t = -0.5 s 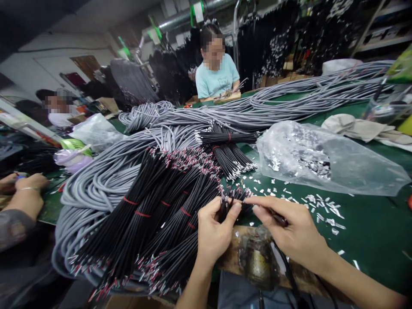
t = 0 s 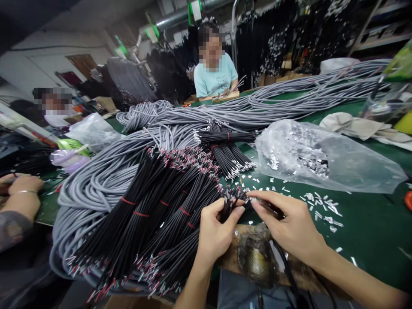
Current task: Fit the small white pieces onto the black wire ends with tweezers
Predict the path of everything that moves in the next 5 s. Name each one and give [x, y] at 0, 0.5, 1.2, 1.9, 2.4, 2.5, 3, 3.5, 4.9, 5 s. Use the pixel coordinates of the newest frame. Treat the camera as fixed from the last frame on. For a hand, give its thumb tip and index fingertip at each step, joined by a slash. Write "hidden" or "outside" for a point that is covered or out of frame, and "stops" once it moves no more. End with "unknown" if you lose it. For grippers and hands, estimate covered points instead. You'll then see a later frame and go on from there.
black tweezers: [270, 208] [262, 212] [263, 213] [267, 214] [262, 206] [259, 208] [259, 211] [260, 210] [267, 211] [268, 212]
left hand: [243, 208]/[245, 204] [240, 205]/[242, 207] [239, 206]/[238, 209] [245, 209]/[244, 214] [239, 201]/[242, 206] [240, 203]/[241, 203] [242, 207]/[241, 206] [240, 204]/[240, 206] [243, 206]/[238, 208] [242, 206]/[239, 212]
right hand: [255, 205]/[247, 198] [250, 209]/[244, 201] [251, 209]/[244, 207] [255, 211]/[247, 213] [252, 207]/[249, 194] [251, 210]/[248, 195] [252, 209]/[249, 199] [255, 210]/[249, 201] [254, 206]/[246, 202] [254, 207]/[246, 203]

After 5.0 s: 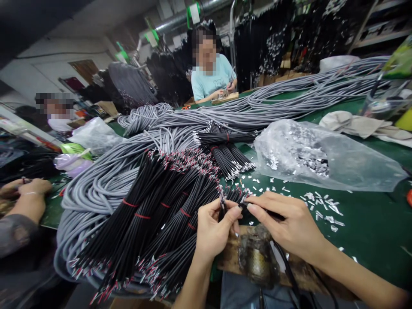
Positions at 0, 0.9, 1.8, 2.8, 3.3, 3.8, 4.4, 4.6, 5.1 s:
small bunch of black wires: [222, 210] [226, 213] [225, 209] [229, 217] [227, 214] [228, 214] [232, 222] [225, 209] [226, 210]
black tweezers: [267, 212] [269, 211] [262, 213] [265, 214] [267, 216] [265, 216] [272, 209] [278, 207] [260, 212]
left hand: [241, 206]/[238, 213] [245, 211]/[245, 215] [242, 210]/[238, 210] [249, 216]/[244, 221] [250, 217]/[242, 216] [248, 214]/[243, 216] [251, 221]/[249, 233] [240, 207]/[243, 208] [242, 208]/[235, 215]
right hand: [252, 207]/[245, 203] [254, 207]/[246, 207] [250, 210]/[240, 201] [249, 213]/[243, 206] [254, 215]/[244, 213] [254, 214]/[242, 212] [262, 206]/[250, 203] [262, 201]/[257, 202] [251, 210]/[241, 200]

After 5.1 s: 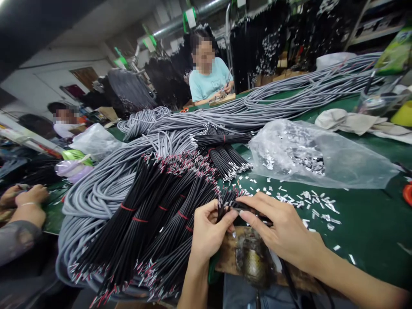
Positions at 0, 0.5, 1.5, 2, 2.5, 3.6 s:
small bunch of black wires: [222, 211] [223, 210] [225, 219] [225, 214] [228, 217] [234, 219]
black tweezers: [255, 213] [257, 214] [259, 207] [259, 211] [264, 209] [267, 202]
left hand: [237, 209]/[231, 216] [238, 211]/[233, 212] [241, 218]/[240, 217] [243, 216]/[240, 203] [244, 216]/[246, 207] [247, 222]/[243, 193]
right hand: [246, 211]/[236, 201] [247, 211]/[237, 208] [251, 206]/[244, 211] [246, 209]/[239, 215] [249, 206]/[239, 202] [246, 204]/[243, 204]

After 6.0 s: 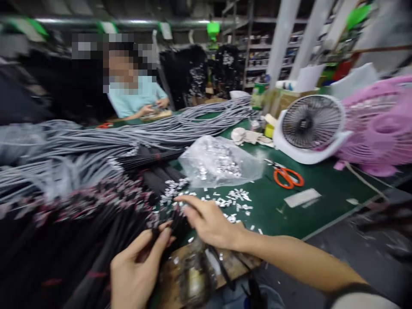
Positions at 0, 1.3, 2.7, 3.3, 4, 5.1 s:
small bunch of black wires: [152, 239] [154, 240] [158, 242] [162, 245] [153, 241] [152, 246]
black tweezers: [191, 210] [193, 224] [195, 224] [194, 221] [201, 207] [192, 226]
left hand: [167, 234]/[164, 233] [168, 233]/[171, 235] [173, 234]/[175, 243] [179, 238]/[179, 240] [165, 231]/[172, 221] [172, 231]/[156, 256]
right hand: [178, 212]/[167, 203] [180, 226]/[171, 225] [182, 230]/[174, 234] [176, 226]/[181, 232] [189, 205]/[186, 201] [178, 227]/[170, 227]

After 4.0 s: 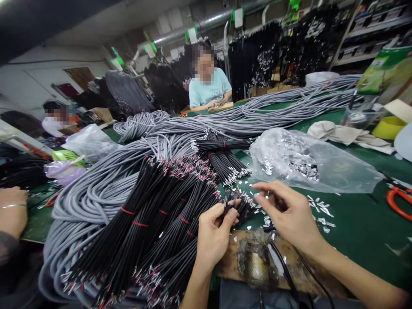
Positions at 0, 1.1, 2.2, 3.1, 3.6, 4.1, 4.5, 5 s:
black tweezers: [275, 201] [263, 215] [268, 212] [266, 211] [276, 209] [258, 215] [260, 217] [262, 211]
left hand: [236, 209]/[240, 202] [240, 212]/[226, 226] [246, 214]/[241, 223] [243, 214]/[228, 229] [232, 208]/[236, 208] [236, 212]/[239, 219] [239, 214]/[241, 220] [237, 212]/[239, 224]
right hand: [261, 194]/[257, 189] [249, 211]/[240, 207] [250, 213]/[238, 212] [248, 214]/[239, 212] [252, 205]/[250, 211] [246, 214]/[236, 202] [246, 214]/[236, 208] [247, 212]/[240, 206]

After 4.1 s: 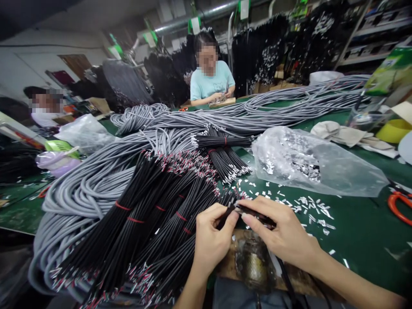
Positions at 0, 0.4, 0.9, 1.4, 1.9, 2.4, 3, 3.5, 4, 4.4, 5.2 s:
small bunch of black wires: [225, 216] [225, 217] [223, 216] [224, 218] [224, 218] [228, 221] [231, 223] [230, 222] [233, 222] [234, 221] [223, 221]
black tweezers: [259, 216] [261, 218] [263, 212] [268, 215] [265, 218] [266, 216] [259, 219] [266, 213] [263, 205] [264, 211] [271, 214]
left hand: [236, 212]/[239, 219] [239, 214]/[241, 220] [237, 212]/[238, 224] [241, 215]/[239, 215] [239, 213]/[240, 217] [245, 219]/[240, 226] [248, 223]/[244, 229] [248, 222]/[244, 226] [249, 223]/[246, 231] [245, 220]/[243, 241] [245, 219]/[238, 225]
right hand: [246, 214]/[236, 202] [246, 214]/[236, 208] [248, 212]/[240, 206] [247, 213]/[239, 211] [253, 217]/[241, 211] [250, 213]/[242, 214] [255, 212]/[254, 219] [252, 210]/[256, 219] [246, 211]/[255, 221] [264, 201]/[261, 206] [249, 212]/[247, 218]

